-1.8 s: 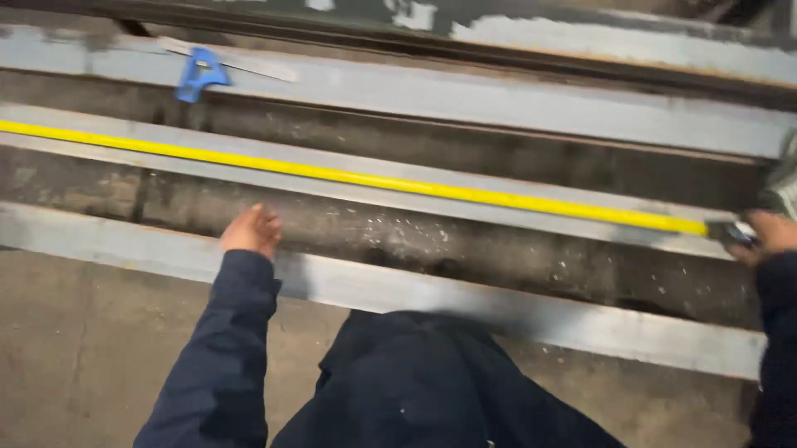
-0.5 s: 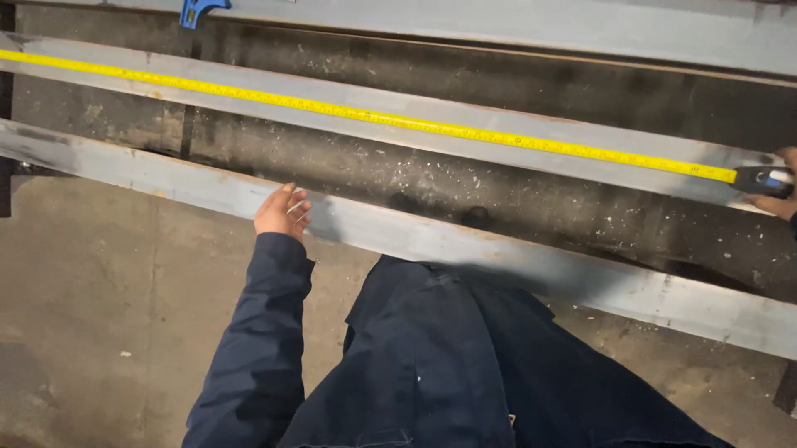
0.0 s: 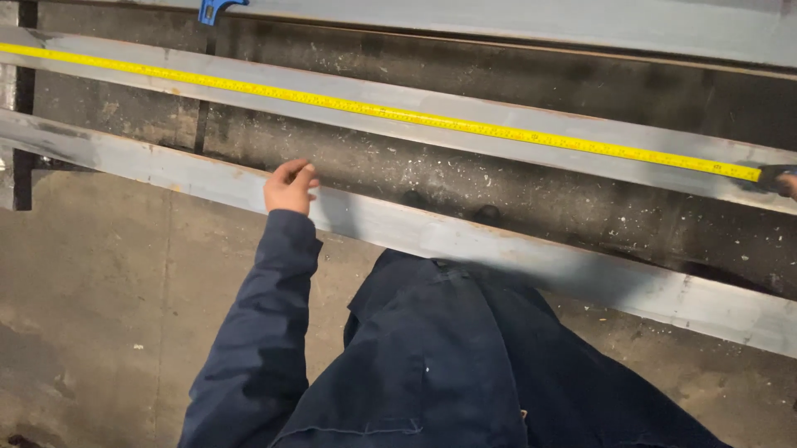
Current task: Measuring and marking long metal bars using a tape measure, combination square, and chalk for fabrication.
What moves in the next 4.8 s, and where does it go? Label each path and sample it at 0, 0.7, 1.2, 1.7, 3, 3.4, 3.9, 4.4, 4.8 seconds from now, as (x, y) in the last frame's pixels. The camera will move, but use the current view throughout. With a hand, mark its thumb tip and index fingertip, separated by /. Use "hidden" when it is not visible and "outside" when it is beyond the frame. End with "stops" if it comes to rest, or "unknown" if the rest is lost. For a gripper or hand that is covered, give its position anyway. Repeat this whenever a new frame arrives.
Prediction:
yellow tape measure: (405, 116) (354, 110) (328, 102) (327, 106) (369, 113) stops
white chalk stick: hidden (397, 192) (377, 149) (365, 141) (383, 120) (374, 114) stops
left hand: (314, 167)/(308, 162) (331, 119)/(331, 102) (316, 110)/(316, 94) (312, 111)/(311, 97) (356, 116)/(353, 115) (357, 113)/(351, 116) (359, 113)/(352, 115) (363, 114)/(358, 116) (357, 110)/(357, 114)
right hand: (742, 189)/(766, 172) (399, 202)/(403, 195) (376, 165)/(382, 159) (365, 153)/(372, 145) (384, 131)/(391, 123) (373, 123)/(382, 113) stops

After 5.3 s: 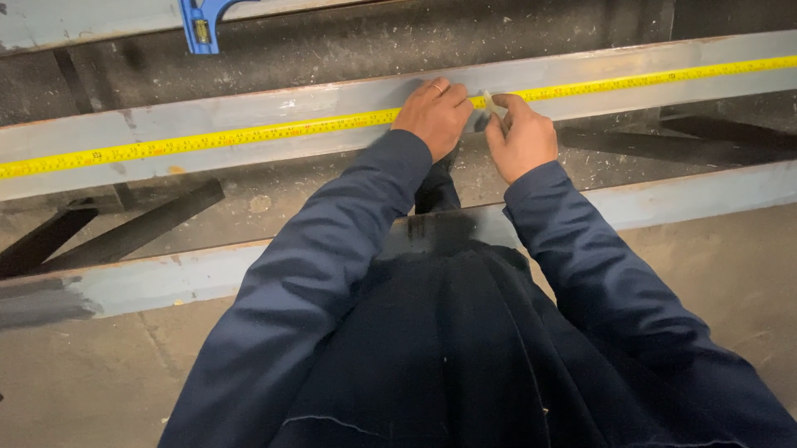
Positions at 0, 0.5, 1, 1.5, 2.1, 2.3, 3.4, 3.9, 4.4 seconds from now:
yellow tape measure: (477, 102) (477, 102) (478, 102) (477, 100) (476, 102) (476, 103) (472, 100) (467, 95) (571, 87)
white chalk stick: (491, 103) (491, 103) (491, 103) (492, 103) (487, 103) (488, 103) (500, 191) (532, 206) hidden
left hand: (457, 108)/(457, 113) (458, 108)/(458, 113) (459, 108)/(458, 113) (456, 108)/(457, 112) (455, 110)/(455, 114) (455, 110)/(457, 112) (457, 109)/(451, 115) (454, 109)/(444, 114) (455, 132)/(459, 109)
right hand: (496, 120)/(497, 102) (495, 119)/(496, 101) (495, 118)/(496, 101) (495, 117)/(495, 101) (491, 118)/(491, 103) (491, 117)/(491, 102) (509, 208)/(505, 190) (544, 222)/(536, 208) (710, 142)/(708, 151)

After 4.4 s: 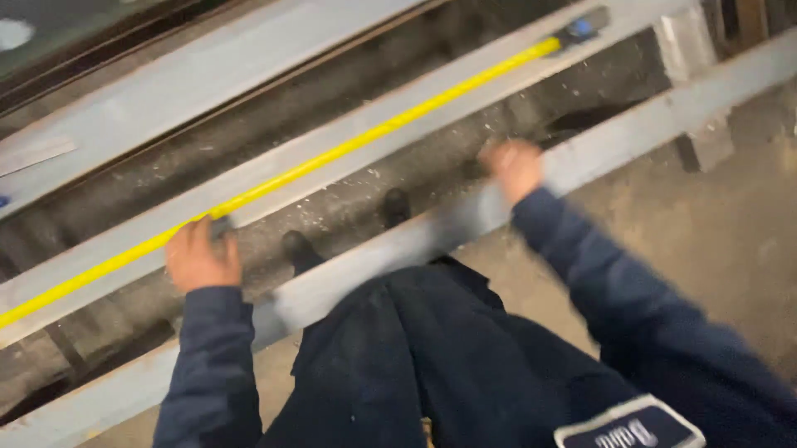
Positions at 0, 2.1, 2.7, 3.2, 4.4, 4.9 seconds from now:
yellow tape measure: (324, 159) (252, 341) (433, 312) (446, 299) outside hidden
left hand: (228, 234)/(212, 219) (292, 337)/(300, 338) (264, 355)/(271, 363) (351, 337)/(353, 340) (380, 292)/(372, 280) (126, 257)/(110, 258)

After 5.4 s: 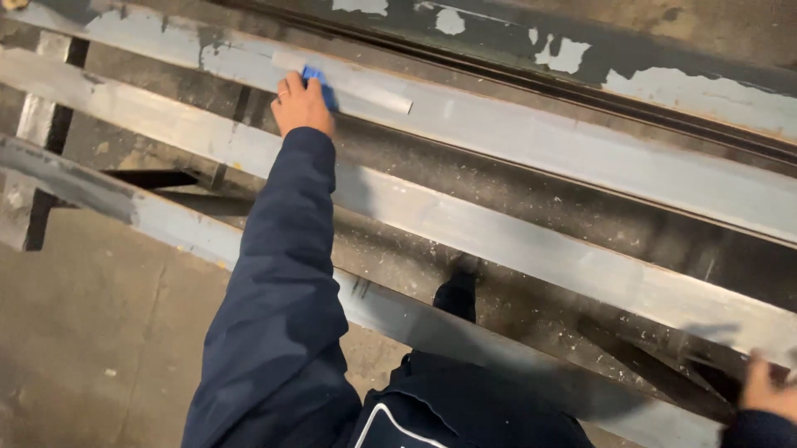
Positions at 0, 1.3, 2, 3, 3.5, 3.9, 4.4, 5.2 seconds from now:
blue combination square: (318, 82) (376, 355) (339, 387) (326, 396) (311, 385) (313, 394) (311, 401) (325, 385)
white chalk stick: hidden hidden (364, 409) (354, 431) (341, 422) (345, 422) (342, 415) (349, 402)
left hand: (316, 109)/(312, 92) (327, 358)/(348, 334) (345, 388)/(343, 365) (326, 407)/(317, 382) (316, 388)/(302, 374) (319, 396)/(305, 388) (315, 405)/(309, 397) (332, 387)/(325, 373)
right hand: (757, 350)/(786, 356) (395, 360)/(401, 358) (356, 402)/(349, 412) (343, 427)/(342, 428) (332, 416)/(330, 421) (337, 418)/(335, 424) (333, 410)/(330, 418) (342, 398)/(337, 404)

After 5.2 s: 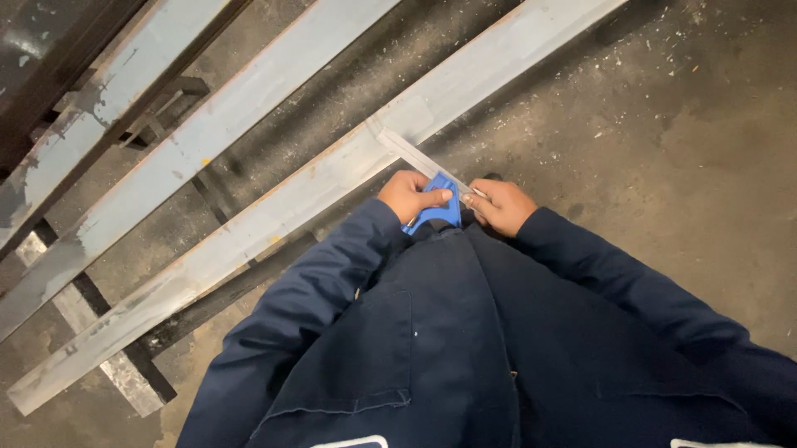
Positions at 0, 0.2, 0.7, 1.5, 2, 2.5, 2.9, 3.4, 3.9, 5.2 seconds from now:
blue combination square: (442, 197) (440, 189) (438, 146) stops
white chalk stick: (477, 192) (475, 185) (466, 153) (465, 154) (459, 147) (457, 147) (458, 145) (454, 144) (456, 144) (432, 87)
left hand: (451, 195)/(437, 200) (452, 188)/(438, 194) (413, 172)/(422, 110) (412, 167)/(423, 114) (409, 166)/(421, 113) (407, 169)/(421, 115) (410, 161)/(422, 110) (410, 173)/(420, 108) stops
right hand: (467, 195)/(472, 207) (465, 188)/(470, 201) (456, 153)/(461, 170) (456, 154)/(459, 170) (452, 148)/(444, 129) (450, 147)/(443, 129) (451, 145)/(442, 130) (442, 142)/(441, 132) (443, 140)/(443, 130) (448, 84)/(439, 81)

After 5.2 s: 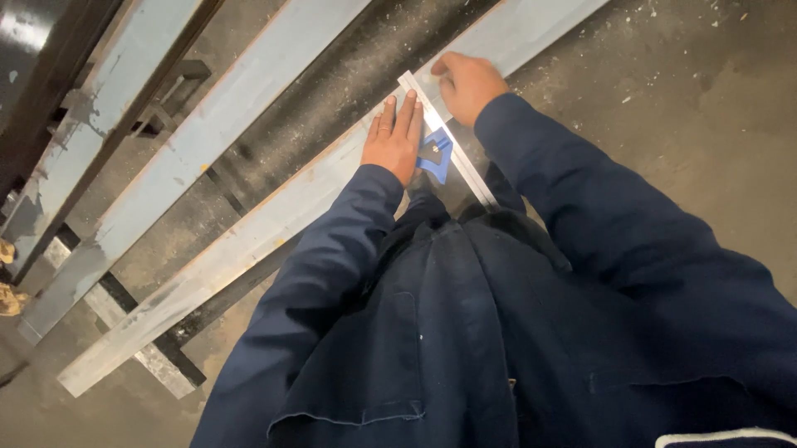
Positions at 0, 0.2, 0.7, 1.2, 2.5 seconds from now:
blue combination square: (438, 148) (438, 148) (439, 148) (439, 150) (413, 126)
white chalk stick: (430, 80) (426, 69) (417, 72) (497, 150) hidden
left hand: (414, 167)/(418, 105) (408, 151)/(418, 106) (407, 152)/(418, 107) (412, 173)/(418, 107) (399, 154)/(370, 109)
right hand: (447, 78)/(438, 73) (436, 72)/(434, 69) (433, 71)/(427, 73) (513, 150)/(504, 132) (447, 147)/(448, 138)

